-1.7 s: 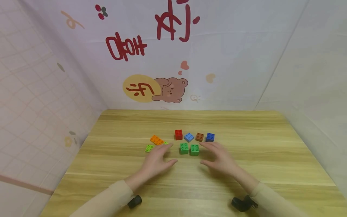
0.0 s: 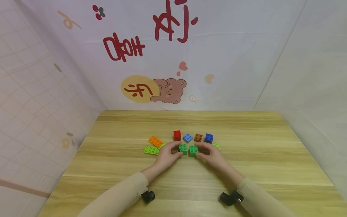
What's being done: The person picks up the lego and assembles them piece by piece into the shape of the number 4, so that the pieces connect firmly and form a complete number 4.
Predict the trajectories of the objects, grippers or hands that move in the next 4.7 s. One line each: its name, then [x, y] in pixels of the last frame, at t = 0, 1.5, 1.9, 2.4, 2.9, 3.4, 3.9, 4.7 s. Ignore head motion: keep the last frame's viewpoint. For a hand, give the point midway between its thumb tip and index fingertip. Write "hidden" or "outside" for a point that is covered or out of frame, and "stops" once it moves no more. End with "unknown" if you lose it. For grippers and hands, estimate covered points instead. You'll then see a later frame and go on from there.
green square brick: [193, 151] [187, 157] [187, 160] stops
right hand: [196, 150] [190, 157] stops

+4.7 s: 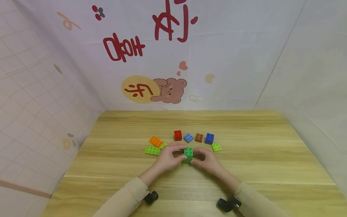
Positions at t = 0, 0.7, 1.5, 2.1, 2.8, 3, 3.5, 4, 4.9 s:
left hand: [188, 153] [187, 152] [176, 152] [154, 149] [152, 151] [153, 151] stops

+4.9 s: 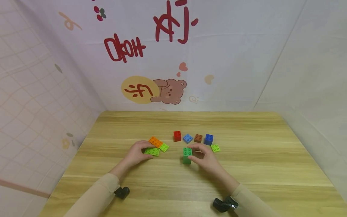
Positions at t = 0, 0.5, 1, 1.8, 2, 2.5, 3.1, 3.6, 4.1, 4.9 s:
long lime green plate: [152, 152] [153, 153] [161, 151] [177, 148] [180, 149] [183, 150] stops
left hand: [154, 153] [155, 153] [164, 152] [180, 149] [183, 149] [186, 151] stops

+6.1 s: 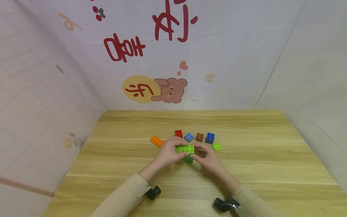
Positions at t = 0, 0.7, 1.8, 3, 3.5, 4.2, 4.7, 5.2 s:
long orange plate: [157, 141] [157, 141] [157, 141] [157, 142] [156, 143] [154, 144] [157, 143] [165, 144]
left hand: [190, 151] [189, 150] [159, 137] [160, 141] [159, 144] [157, 145] [160, 145] [169, 145]

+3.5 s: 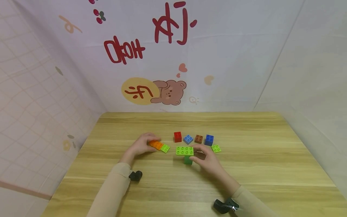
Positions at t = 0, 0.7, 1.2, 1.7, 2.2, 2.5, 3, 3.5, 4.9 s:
long orange plate: [156, 145] [154, 145] [157, 145] [165, 145] [172, 147] [175, 148] stops
left hand: [158, 146] [157, 146] [160, 146] [169, 146] [177, 148] [180, 149] stops

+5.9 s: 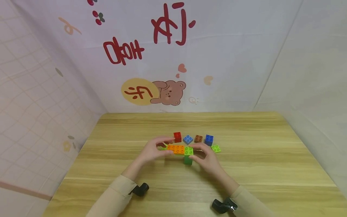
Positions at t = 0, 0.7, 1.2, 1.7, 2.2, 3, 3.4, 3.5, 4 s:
left hand: [174, 146] [165, 145] [166, 149] [166, 150] [166, 152] [168, 154] [171, 152] stops

